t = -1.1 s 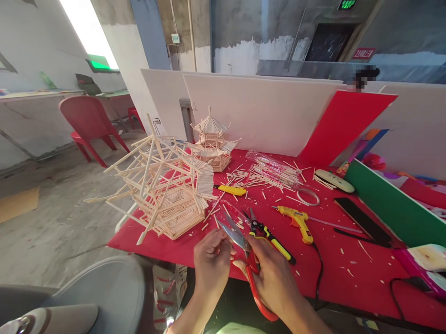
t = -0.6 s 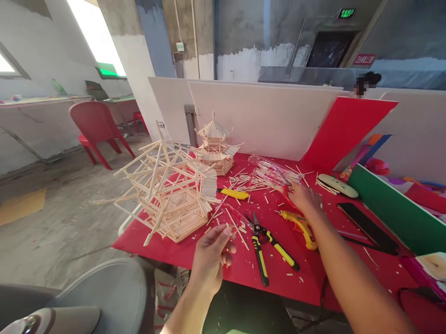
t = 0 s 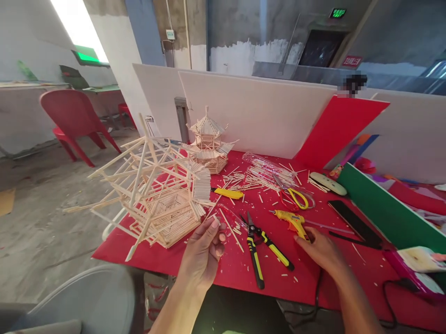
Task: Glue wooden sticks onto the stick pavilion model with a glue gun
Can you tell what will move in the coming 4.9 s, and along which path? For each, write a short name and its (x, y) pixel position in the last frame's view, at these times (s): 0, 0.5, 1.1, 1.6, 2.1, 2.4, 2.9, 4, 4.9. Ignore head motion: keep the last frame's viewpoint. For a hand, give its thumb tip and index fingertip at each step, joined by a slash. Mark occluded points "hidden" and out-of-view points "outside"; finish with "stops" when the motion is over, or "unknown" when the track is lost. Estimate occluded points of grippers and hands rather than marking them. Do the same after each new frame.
yellow hot glue gun: (294, 222) (296, 211) (246, 204) (248, 203) (285, 204) (297, 227) stops
short wooden stick: (217, 221) (212, 218) (209, 220) (209, 220) (206, 216) (207, 215) (211, 220) (216, 220) (205, 213)
left hand: (222, 223)/(216, 220) (216, 222)/(213, 219) (212, 225)/(210, 221) (213, 225)/(211, 222) (211, 221)/(208, 222) (212, 218)/(209, 221) (215, 222)/(211, 228) (216, 226)/(215, 228) (205, 216)/(205, 223)
right hand: (296, 236)/(301, 234) (291, 232)/(291, 223) (247, 213)/(258, 210) (249, 214)/(259, 210) (271, 218)/(287, 216) (296, 234)/(302, 229) (222, 226)/(216, 220) (223, 224)/(218, 222) (212, 214)/(208, 213)

